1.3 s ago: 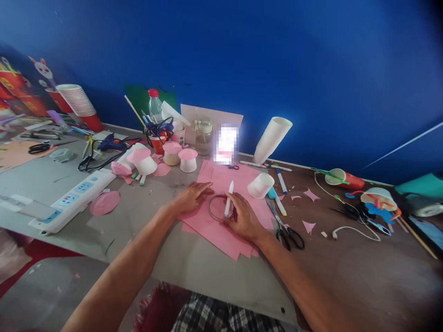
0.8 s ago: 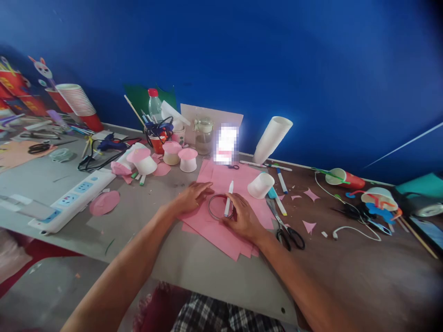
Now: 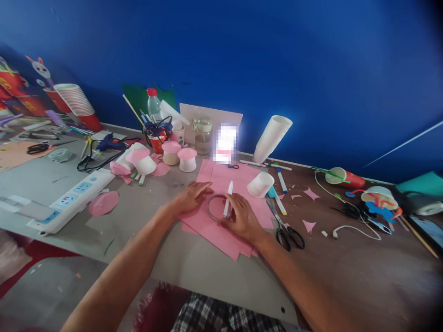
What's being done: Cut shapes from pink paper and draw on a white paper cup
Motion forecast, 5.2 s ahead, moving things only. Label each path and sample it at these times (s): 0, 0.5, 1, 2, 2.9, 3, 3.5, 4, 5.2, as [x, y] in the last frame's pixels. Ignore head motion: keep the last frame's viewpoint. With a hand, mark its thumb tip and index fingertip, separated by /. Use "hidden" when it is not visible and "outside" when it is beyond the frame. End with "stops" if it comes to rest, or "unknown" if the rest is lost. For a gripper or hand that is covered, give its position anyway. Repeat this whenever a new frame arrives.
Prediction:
left hand: [206, 194]/[215, 184] [206, 195]/[215, 185] [206, 195]/[215, 185] [205, 196]/[216, 185] [213, 207]/[220, 193] [214, 212]/[221, 195] [212, 215]/[221, 195] [212, 212]/[222, 196] [213, 214]/[221, 191]
right hand: [215, 219]/[221, 194] [221, 215]/[226, 190] [217, 218]/[222, 192] [218, 218]/[222, 193] [217, 219]/[222, 192] [217, 219]/[221, 192] [226, 218]/[223, 191] [224, 219]/[222, 191] [218, 220]/[221, 192]

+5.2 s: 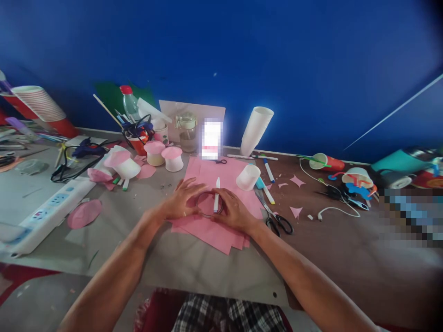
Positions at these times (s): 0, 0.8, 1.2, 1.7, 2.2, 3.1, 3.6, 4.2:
white marker pen: [217, 195] [217, 194] [234, 187] [238, 191] [237, 192] [236, 195] [238, 203] [228, 231]
purple marker cap: [215, 208] [216, 209] [236, 194] [249, 194] [247, 193] [247, 197] [248, 205] [239, 240]
left hand: [203, 212]/[209, 188] [211, 218]/[210, 182] [207, 217]/[211, 183] [206, 216]/[210, 184] [207, 217]/[209, 184] stops
right hand: [208, 218]/[209, 189] [206, 217]/[208, 191] [223, 202]/[228, 178] [234, 188]/[231, 191] [233, 190]/[231, 193] [233, 193]/[232, 198] [234, 201]/[233, 205] [224, 231]/[218, 232]

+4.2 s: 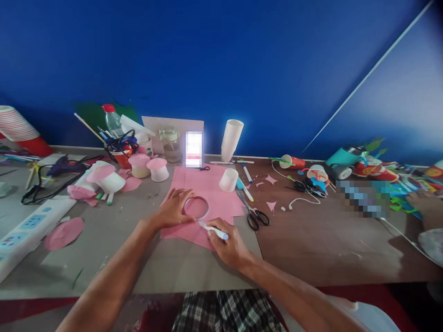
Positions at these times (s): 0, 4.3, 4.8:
white marker pen: [213, 230] [171, 200] [185, 188]
purple marker cap: [224, 236] [171, 206] [171, 206]
right hand: [210, 230]/[205, 232] [172, 207]/[177, 204] [180, 188]/[188, 189]

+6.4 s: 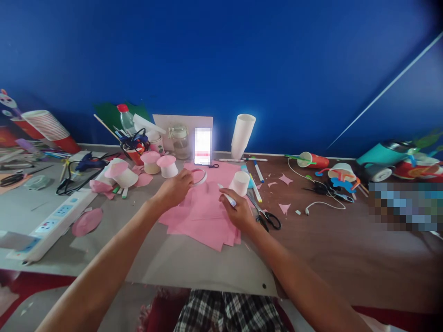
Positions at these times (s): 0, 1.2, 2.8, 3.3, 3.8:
white marker pen: [228, 196] [225, 201] [220, 205] [249, 176] [265, 173]
pink paper sheet: [206, 196] [204, 193] [204, 195] [214, 201] hidden
white paper cup: [239, 184] [239, 184] [239, 184] [235, 190] [251, 182]
right hand: [222, 197]/[217, 191] [224, 205]/[213, 197] [217, 212]/[210, 205] [232, 187]/[245, 171] [248, 181]/[259, 168]

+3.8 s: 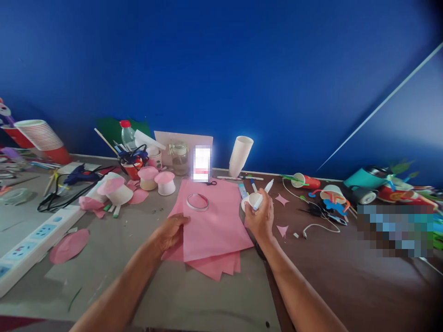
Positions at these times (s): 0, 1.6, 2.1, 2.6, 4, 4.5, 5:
white marker pen: [264, 194] [248, 195] [250, 195] [237, 201] [199, 227] [201, 226] [205, 223]
white paper cup: [251, 203] [240, 206] [241, 206] [248, 205] stops
right hand: [247, 201]/[258, 189] [239, 205]/[241, 192] [245, 209]/[242, 197] [235, 217]/[229, 209] [206, 249]/[200, 245] [207, 245]/[201, 243] [211, 240]/[206, 243]

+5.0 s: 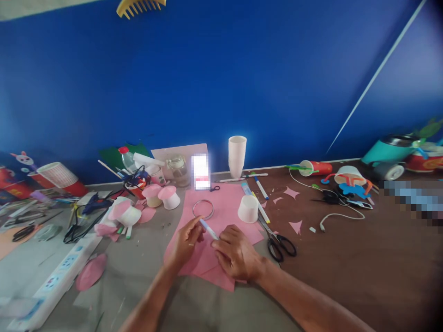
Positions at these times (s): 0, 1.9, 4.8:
white marker pen: [211, 232] [171, 244] [165, 231]
purple marker cap: [204, 223] hidden [164, 224]
left hand: [203, 225]/[205, 217] [176, 216]/[178, 214] unknown
right hand: [219, 249]/[214, 253] [216, 258]/[217, 254] [280, 246]/[275, 241]

